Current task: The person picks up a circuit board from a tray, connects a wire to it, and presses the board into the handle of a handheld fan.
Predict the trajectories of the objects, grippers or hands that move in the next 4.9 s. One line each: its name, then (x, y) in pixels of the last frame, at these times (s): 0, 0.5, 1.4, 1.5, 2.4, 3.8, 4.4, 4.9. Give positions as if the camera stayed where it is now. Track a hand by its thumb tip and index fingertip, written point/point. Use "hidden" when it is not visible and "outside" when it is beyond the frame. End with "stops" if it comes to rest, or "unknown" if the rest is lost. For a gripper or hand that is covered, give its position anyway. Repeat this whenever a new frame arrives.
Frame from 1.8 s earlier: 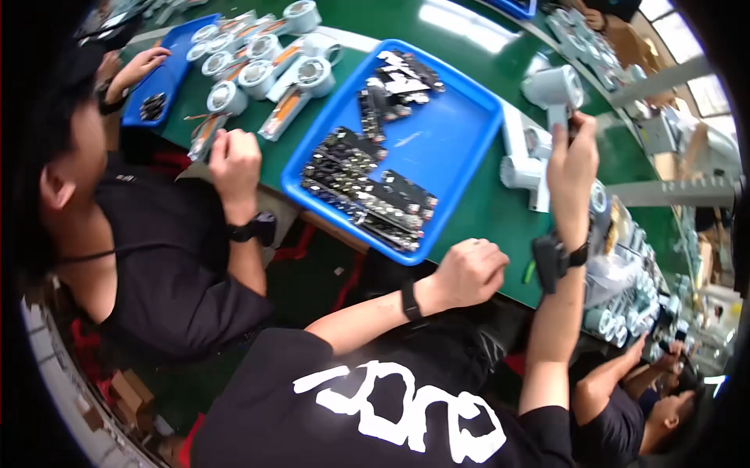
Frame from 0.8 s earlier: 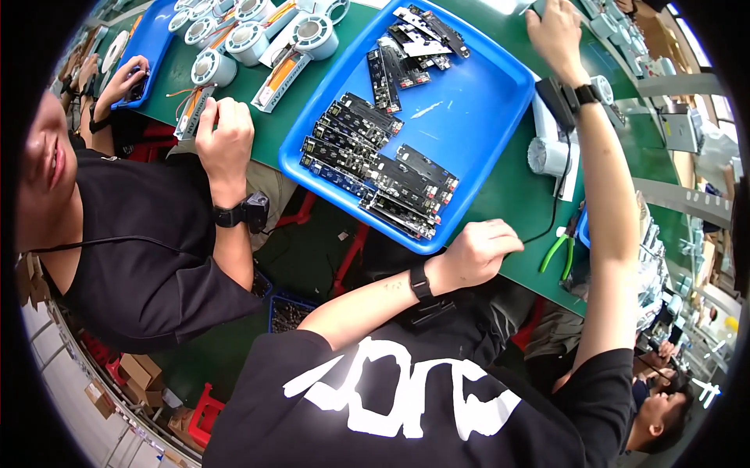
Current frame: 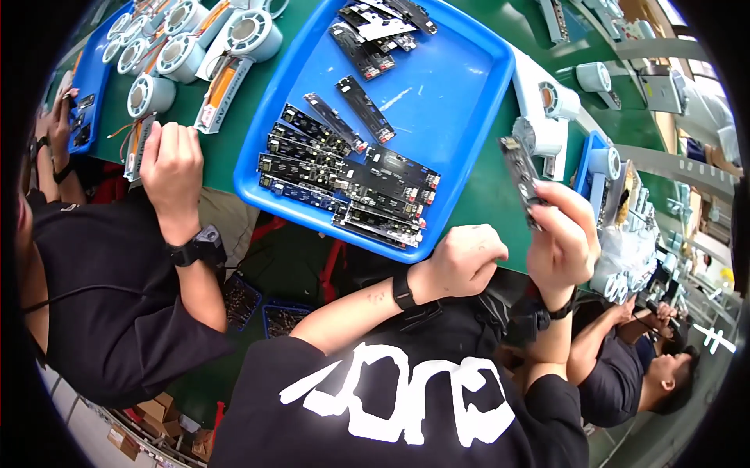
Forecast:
light blue handheld fan with loose wires: (536, 126) (536, 126) (555, 149) (565, 164) (513, 171) (521, 184) stops
narrow black circuit board: (521, 178) (512, 224) (509, 242) (509, 244) (502, 228) (470, 235) (491, 218) (493, 228)
left hand: (496, 257)/(499, 254) (510, 236)/(507, 224) (512, 251)/(507, 235) (512, 253)/(508, 238) (505, 235)/(499, 223) (475, 221)/(475, 181) (490, 228)/(493, 194) (493, 232)/(503, 200)
right hand: (522, 212)/(523, 205) (497, 278)/(492, 273) (555, 181)/(567, 129) (572, 191)/(581, 140) (523, 127)/(509, 140) (509, 208)/(513, 201) (516, 215)/(514, 208) (521, 218)/(516, 214)

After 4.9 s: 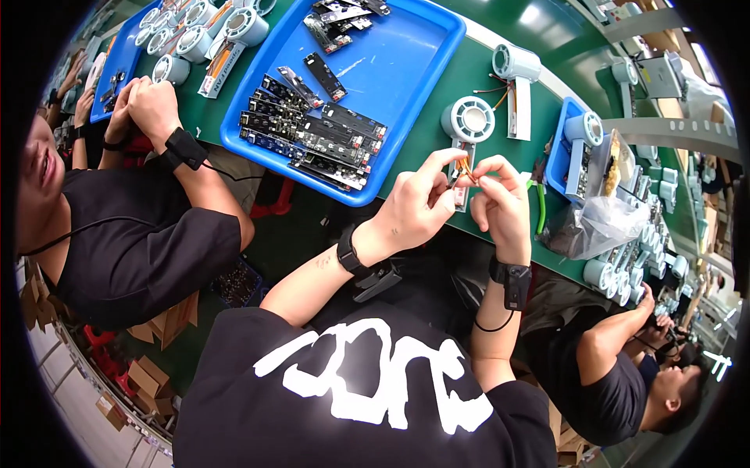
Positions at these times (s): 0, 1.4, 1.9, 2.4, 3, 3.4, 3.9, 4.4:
narrow black circuit board: (449, 183) (441, 172) (417, 189) (416, 201) (427, 169) (422, 174) (413, 173) (417, 177)
left hand: (448, 185)/(459, 155) (436, 184)/(455, 163) (421, 171)/(444, 156) (415, 167)/(429, 153) (443, 159)/(441, 157) (436, 164)/(433, 153) (427, 164)/(429, 159) (418, 154)/(428, 143)
right hand: (484, 176)/(478, 173) (490, 158)/(485, 141) (441, 163)/(443, 145) (442, 158)/(449, 153) (451, 162)/(453, 156) (451, 161)/(455, 153) (447, 160)/(450, 151) (445, 159)/(449, 151)

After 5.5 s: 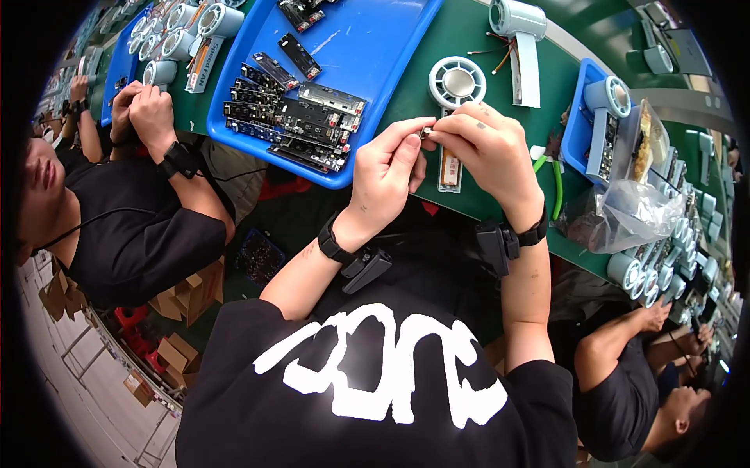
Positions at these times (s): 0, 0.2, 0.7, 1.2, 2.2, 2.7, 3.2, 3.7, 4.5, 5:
narrow black circuit board: (422, 140) (428, 144) (422, 142) (425, 182) (477, 186) (502, 166) (520, 179) (519, 158) (490, 173) (488, 174)
left hand: (417, 136)/(434, 123) (421, 141)/(438, 128) (426, 141)/(434, 125) (431, 151)/(424, 135) (454, 143)/(469, 128) (469, 145)/(475, 135) (496, 175)/(498, 162) (481, 148)/(480, 131) (466, 147)/(469, 132) (471, 150)/(471, 137)
right hand: (439, 134)/(443, 126) (441, 137)/(448, 129) (453, 136)/(457, 126) (483, 157)/(488, 142) (468, 186)/(495, 155) (494, 157)/(494, 123) (521, 160)/(525, 133) (518, 155)/(521, 131) (494, 163)/(493, 136) (489, 161)/(490, 135)

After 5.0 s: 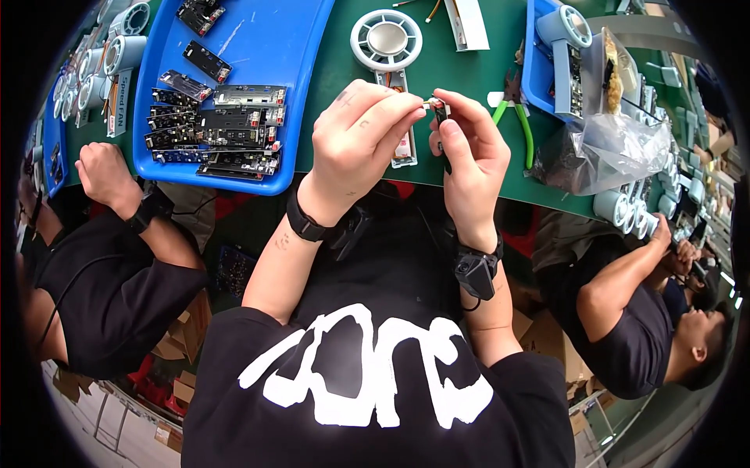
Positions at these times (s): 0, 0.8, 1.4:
left hand: (418, 112)/(416, 98) (418, 119)/(418, 105) (420, 121)/(429, 106)
right hand: (442, 120)/(437, 90) (433, 133)/(437, 99) (438, 140)/(441, 102)

